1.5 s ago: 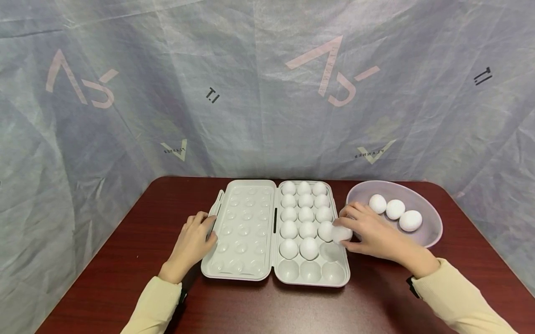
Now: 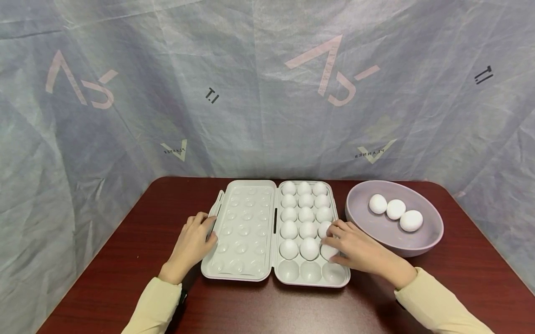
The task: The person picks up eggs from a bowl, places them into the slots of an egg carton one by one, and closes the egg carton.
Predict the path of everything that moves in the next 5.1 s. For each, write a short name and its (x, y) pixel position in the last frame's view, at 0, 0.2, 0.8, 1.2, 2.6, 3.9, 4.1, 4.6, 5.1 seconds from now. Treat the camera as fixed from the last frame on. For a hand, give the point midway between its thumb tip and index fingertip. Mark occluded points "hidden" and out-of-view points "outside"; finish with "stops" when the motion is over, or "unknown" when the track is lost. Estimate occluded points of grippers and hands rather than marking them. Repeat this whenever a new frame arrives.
right hand: (327, 254) (327, 253) (328, 252) (329, 249) (378, 211) (377, 202) stops

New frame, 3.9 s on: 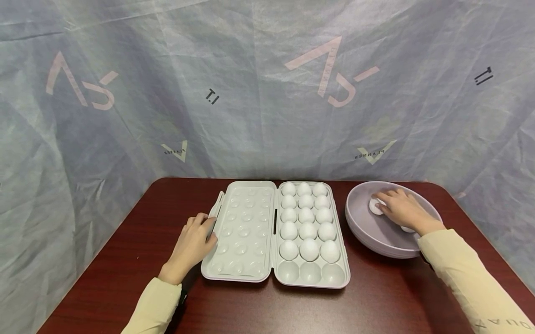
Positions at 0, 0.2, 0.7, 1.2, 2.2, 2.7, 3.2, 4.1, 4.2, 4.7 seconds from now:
white egg: (377, 206) (377, 206) (376, 208) (377, 209) (377, 209) (376, 206) (367, 203) (327, 226) (322, 231) (302, 251)
right hand: (377, 203) (376, 203) (375, 203) (375, 206) (375, 210) (374, 207) (366, 205) (325, 228) (320, 232) (300, 253)

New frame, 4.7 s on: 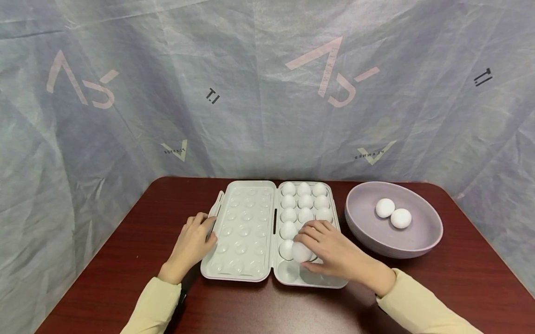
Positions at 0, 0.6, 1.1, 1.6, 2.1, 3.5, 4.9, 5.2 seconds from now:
white egg: (302, 250) (291, 263) (288, 268) stops
right hand: (300, 253) (289, 266) (287, 270) (286, 271) (285, 274) (294, 259) (381, 212) (384, 211)

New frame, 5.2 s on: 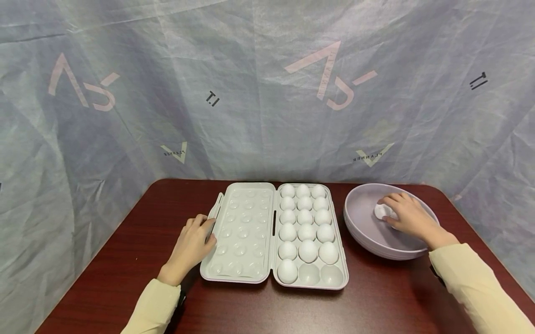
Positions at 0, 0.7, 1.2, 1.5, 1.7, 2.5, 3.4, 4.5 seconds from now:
white egg: (383, 210) (382, 209) (384, 211) (384, 211) (384, 211) (384, 210) (375, 204) (331, 228)
right hand: (382, 212) (381, 212) (383, 215) (382, 214) (382, 213) (381, 211) (375, 206) (331, 227)

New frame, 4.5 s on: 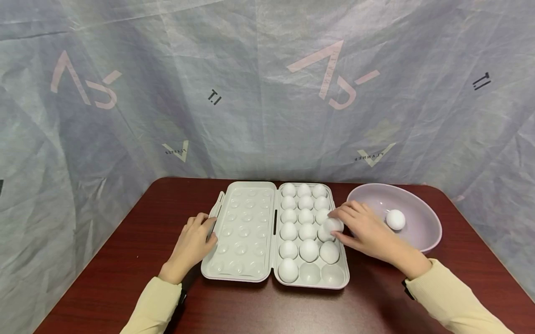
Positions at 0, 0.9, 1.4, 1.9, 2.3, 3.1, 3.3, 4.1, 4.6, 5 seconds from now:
white egg: (333, 227) (313, 264) (310, 270) stops
right hand: (332, 226) (311, 265) (309, 274) (310, 275) (310, 273) (313, 262) (318, 254) (365, 218) (388, 214) (394, 214)

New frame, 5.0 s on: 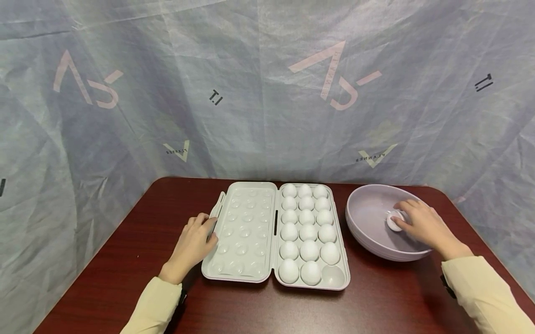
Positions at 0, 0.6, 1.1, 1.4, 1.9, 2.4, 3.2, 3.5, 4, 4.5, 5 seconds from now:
white egg: (395, 221) (395, 221) (394, 218) (394, 219) (395, 219) (390, 215) (369, 214) (355, 219) (339, 238) (331, 260) (332, 270)
right hand: (395, 215) (395, 216) (391, 217) (391, 219) (394, 220) (389, 216) (369, 214) (356, 221) (337, 240) (331, 263) (331, 273)

